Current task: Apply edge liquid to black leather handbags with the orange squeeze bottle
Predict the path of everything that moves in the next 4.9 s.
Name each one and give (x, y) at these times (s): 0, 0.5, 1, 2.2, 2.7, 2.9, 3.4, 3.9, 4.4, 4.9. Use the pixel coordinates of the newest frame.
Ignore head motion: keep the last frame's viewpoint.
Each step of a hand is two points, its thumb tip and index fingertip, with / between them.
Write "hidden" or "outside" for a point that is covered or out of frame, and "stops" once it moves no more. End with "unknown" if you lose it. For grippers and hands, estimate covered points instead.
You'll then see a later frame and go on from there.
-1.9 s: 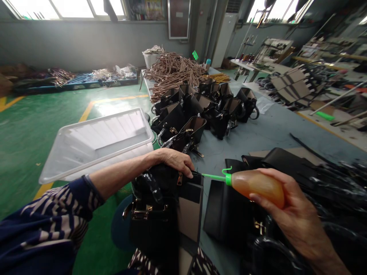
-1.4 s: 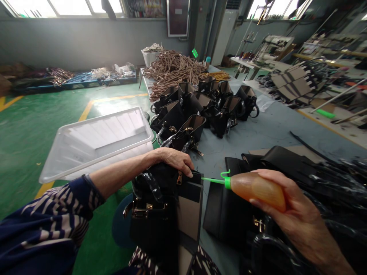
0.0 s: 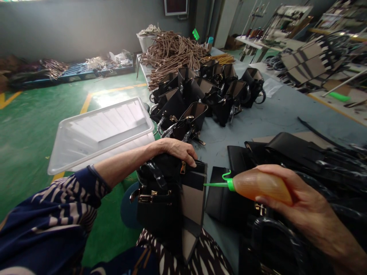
orange squeeze bottle with green nozzle: (260, 187) (255, 195) (252, 205) (244, 221) (243, 213) (248, 200) (234, 177) (224, 163) (222, 162) (220, 166)
black handbag with tan side panel and wrapped handles: (170, 197) (171, 198) (172, 198) (172, 194) (175, 181) (175, 168) (174, 156) (171, 154) (172, 155) (171, 161)
left hand: (195, 168)/(190, 169) (196, 168)/(191, 170) (195, 169)/(190, 170) (195, 166)/(189, 168) (194, 155)/(189, 158) (194, 148)/(188, 150) (191, 149)/(187, 148) (188, 146)/(185, 146) (189, 145)/(185, 146) (186, 155)/(184, 155)
right hand: (256, 194)/(256, 172) (252, 202)/(251, 180) (248, 213)/(243, 191) (240, 227)/(236, 206) (243, 217)/(243, 196) (248, 200)/(248, 185) (233, 178)/(238, 168) (221, 164)/(227, 155) (219, 164)/(223, 154) (217, 168)/(221, 158)

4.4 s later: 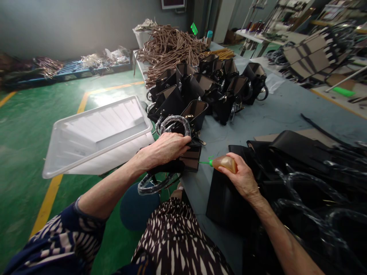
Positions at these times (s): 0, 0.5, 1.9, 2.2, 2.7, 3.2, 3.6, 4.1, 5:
orange squeeze bottle with green nozzle: (224, 164) (222, 168) (223, 172) (222, 173) (221, 176) (221, 178) (221, 179) (220, 182) (218, 189)
black handbag with tan side panel and wrapped handles: (170, 159) (170, 165) (170, 174) stops
left hand: (188, 148)/(184, 148) (186, 158)/(184, 158) (181, 179)/(185, 168) (181, 179)/(185, 169) (181, 179)/(184, 169) (181, 179)/(184, 170) (181, 179)/(184, 169) (183, 179)/(185, 169) (184, 179)/(184, 169)
right hand: (221, 166)/(225, 156) (219, 170)/(223, 160) (221, 173)/(225, 165) (219, 174)/(223, 165) (220, 176)/(223, 167) (219, 177)/(222, 168) (219, 179)/(221, 170) (218, 183)/(220, 172) (217, 189)/(218, 178)

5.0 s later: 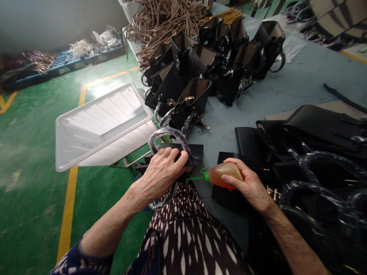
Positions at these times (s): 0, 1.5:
orange squeeze bottle with green nozzle: (224, 175) (224, 186)
right hand: (222, 175)/(224, 163) (224, 182)/(226, 176)

